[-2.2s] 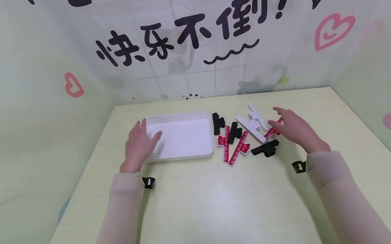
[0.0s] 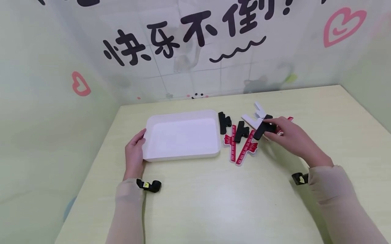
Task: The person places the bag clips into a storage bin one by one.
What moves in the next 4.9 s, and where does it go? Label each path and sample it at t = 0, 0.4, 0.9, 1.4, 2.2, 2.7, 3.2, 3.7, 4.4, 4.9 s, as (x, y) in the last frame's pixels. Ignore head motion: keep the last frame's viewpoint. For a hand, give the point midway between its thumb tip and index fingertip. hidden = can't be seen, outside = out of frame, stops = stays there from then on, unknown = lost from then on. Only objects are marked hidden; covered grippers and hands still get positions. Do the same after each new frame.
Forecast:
black bag clip: (265, 127) (247, 119) (223, 115) (201, 126) (195, 138) (196, 146) (198, 142) stops
right hand: (258, 127) (241, 118) (218, 115) (196, 125) (191, 137) (192, 145) (192, 143) (192, 138) (202, 125) (226, 118)

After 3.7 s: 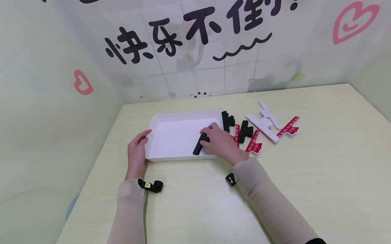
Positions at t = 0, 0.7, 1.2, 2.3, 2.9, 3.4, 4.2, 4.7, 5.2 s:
long white bag clip: (263, 127) (263, 127) (263, 127) (263, 127) (267, 125) (268, 128) (266, 122) (258, 117) (239, 117)
right hand: (195, 137) (205, 125) (230, 117) (259, 116) (263, 119) (263, 120) (263, 110) (255, 107) (236, 109)

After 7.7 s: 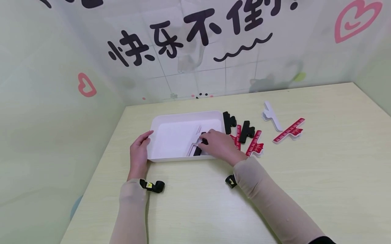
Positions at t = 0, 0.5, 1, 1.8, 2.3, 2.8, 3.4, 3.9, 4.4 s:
right hand: (194, 142) (193, 144) (197, 134) (220, 117) (233, 116) (241, 124) (242, 130) stops

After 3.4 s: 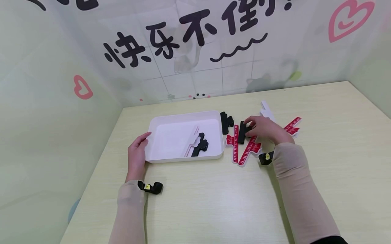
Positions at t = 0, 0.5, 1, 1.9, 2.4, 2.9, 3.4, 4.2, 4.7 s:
black bag clip: (244, 131) (244, 132) (243, 131) (238, 123) (227, 123) (220, 123) (201, 129) (193, 135) (192, 139)
right hand: (239, 129) (238, 131) (238, 130) (234, 122) (224, 121) (215, 122) (197, 128) (188, 134) (187, 139)

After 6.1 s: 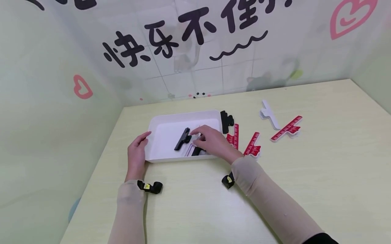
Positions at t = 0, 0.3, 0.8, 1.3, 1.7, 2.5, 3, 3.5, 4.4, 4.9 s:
red and white bag clip: (235, 140) (235, 140) (235, 140) (235, 140) (235, 140) (237, 146) (240, 142) (240, 137) (215, 120) (209, 117)
right hand: (187, 138) (189, 133) (204, 119) (217, 125) (219, 135) (221, 137) (226, 130) (226, 122) (212, 114) (205, 118)

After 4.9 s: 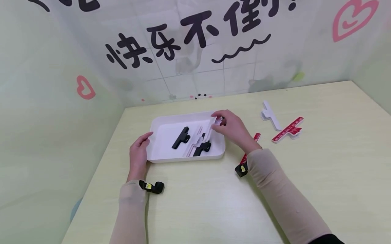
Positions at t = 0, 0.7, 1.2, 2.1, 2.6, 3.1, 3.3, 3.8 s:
red and white bag clip: (210, 129) (210, 140) (210, 142) (204, 143) stops
right hand: (206, 121) (203, 133) (202, 138) (199, 140) (199, 140) (198, 142) (198, 143) (198, 140)

